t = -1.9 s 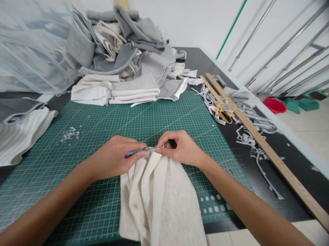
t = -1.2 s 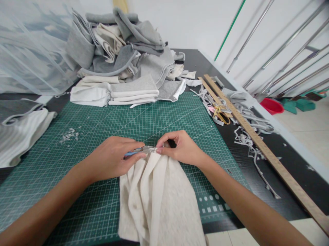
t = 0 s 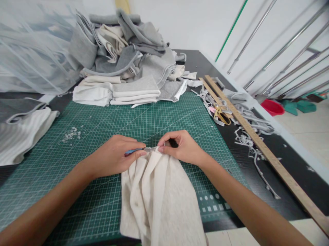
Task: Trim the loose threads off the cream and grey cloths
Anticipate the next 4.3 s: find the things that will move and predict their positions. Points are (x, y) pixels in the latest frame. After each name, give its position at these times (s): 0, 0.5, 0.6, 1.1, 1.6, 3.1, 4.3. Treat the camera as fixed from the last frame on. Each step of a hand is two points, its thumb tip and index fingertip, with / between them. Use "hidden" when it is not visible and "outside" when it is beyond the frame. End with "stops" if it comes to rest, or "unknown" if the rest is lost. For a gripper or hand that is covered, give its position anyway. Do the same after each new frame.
blue-handled thread snips: (141, 150) (141, 149) (142, 149) (143, 149) (141, 149) (147, 149) (139, 157)
cream cloth: (161, 197) (161, 197) (161, 197) (161, 197) (160, 193) (154, 174) (155, 176)
left hand: (144, 153)/(146, 151) (144, 153)/(147, 145) (145, 153)/(147, 146) (145, 153)/(148, 149) (145, 151)/(147, 146) (146, 152)/(149, 148) (140, 160)/(145, 150)
right hand: (159, 149)/(158, 148) (160, 149)/(159, 148) (160, 149)/(159, 148) (161, 149)/(158, 150) (164, 154)/(156, 156) (163, 142)/(160, 142) (160, 152)/(157, 154)

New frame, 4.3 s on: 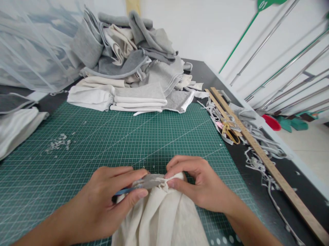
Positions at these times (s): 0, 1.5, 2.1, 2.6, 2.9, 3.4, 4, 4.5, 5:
blue-handled thread snips: (140, 184) (144, 183) (145, 183) (144, 183) (143, 181) (146, 181) (146, 181) stops
cream cloth: (160, 217) (159, 224) (161, 227) (161, 229) (161, 229) (162, 230) (163, 230) stops
left hand: (140, 188)/(148, 174) (147, 185)/(154, 180) (148, 184)/(156, 179) (148, 184)/(154, 181) (147, 185)/(154, 178) (151, 185)/(156, 179) (150, 183)/(156, 181) stops
right hand: (167, 181)/(164, 183) (165, 190)/(168, 182) (166, 192)/(170, 182) (167, 192)/(170, 180) (168, 193)/(171, 181) (167, 194)/(170, 181) (167, 197)/(170, 179) stops

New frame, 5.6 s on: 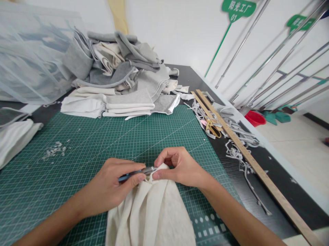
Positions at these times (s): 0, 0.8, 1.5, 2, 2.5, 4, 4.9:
cream cloth: (152, 212) (151, 211) (150, 208) (149, 205) (146, 203) (146, 197) (146, 192)
left hand: (142, 174)/(147, 172) (144, 175)/(148, 174) (139, 175)/(143, 170) (141, 174)/(144, 171) (141, 175)/(145, 174) (135, 182)/(141, 170) (137, 183)/(143, 170)

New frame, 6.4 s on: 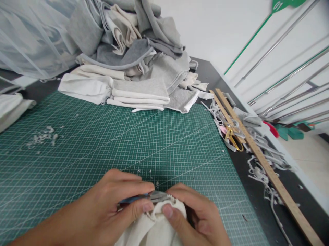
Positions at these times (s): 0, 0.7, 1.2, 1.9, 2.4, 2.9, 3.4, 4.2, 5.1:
blue-handled thread snips: (146, 197) (143, 203) (143, 204) (146, 209) (147, 208) (146, 206) (137, 189) (98, 140) (97, 129)
cream cloth: (152, 229) (150, 236) (150, 240) outside outside outside (140, 241) outside (167, 240)
left hand: (145, 199)/(155, 195) (141, 206)/(153, 200) (144, 208)/(151, 203) (147, 213)/(152, 210) (148, 214)/(152, 209) (151, 209)/(153, 208) (144, 194)/(146, 199) (101, 148)/(108, 132) (87, 130)/(111, 126)
right hand: (163, 204)/(156, 208) (158, 216)/(149, 221) (156, 226)/(149, 222) (157, 245)/(158, 219) (156, 243)/(157, 224) (156, 236)/(156, 229) (155, 241)/(157, 222) (173, 206)/(169, 202) (201, 180)/(194, 171)

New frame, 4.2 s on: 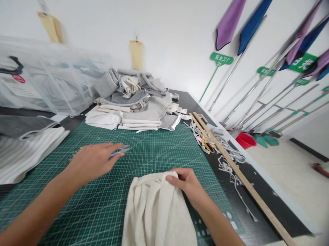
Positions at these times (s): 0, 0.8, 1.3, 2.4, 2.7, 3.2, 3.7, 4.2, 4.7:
blue-handled thread snips: (119, 151) (120, 143) (123, 148) (126, 153) (127, 155) (127, 155) (127, 154) (131, 157) (135, 159)
cream cloth: (158, 212) (168, 214) (167, 224) (167, 206) (173, 200) (287, 180) (300, 184) (269, 126) (115, 66)
left hand: (123, 155)/(124, 146) (120, 143)/(126, 142) (126, 149)/(131, 148) (130, 154)/(133, 151) (131, 155)/(135, 152) (131, 156)/(135, 151) (130, 154)/(134, 151) (134, 158)/(137, 154) (137, 160)/(141, 155)
right hand: (167, 176)/(166, 180) (183, 166)/(180, 165) (205, 209)/(200, 199) outside/(175, 212) (203, 244)/(186, 209) (313, 205)/(311, 184) (325, 198)/(327, 185) (288, 128)/(293, 117) (109, 61)/(107, 58)

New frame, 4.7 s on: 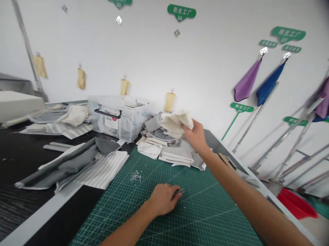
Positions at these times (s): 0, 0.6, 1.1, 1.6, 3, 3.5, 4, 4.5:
blue-handled thread snips: (177, 193) (177, 192) (179, 192) (178, 190) (173, 181) (195, 193) (198, 195) (196, 176)
cream cloth: (176, 124) (106, 165) stops
grey cloth: (187, 127) (187, 127) (187, 127) (181, 124) (264, 185) (281, 190) (316, 223) (252, 201)
left hand: (182, 194)/(180, 190) (181, 194)/(180, 190) (181, 193)/(181, 190) (180, 193)/(180, 188) (178, 182)/(178, 179) (215, 219)/(200, 179) (219, 210)/(200, 210) (206, 183)/(200, 179)
right hand: (183, 128)/(180, 124) (158, 144)/(154, 142) (198, 141)/(195, 139) (181, 126)/(182, 125) (237, 152)/(233, 154) (257, 156)/(254, 159) (301, 184)/(297, 185) (276, 184)/(267, 179)

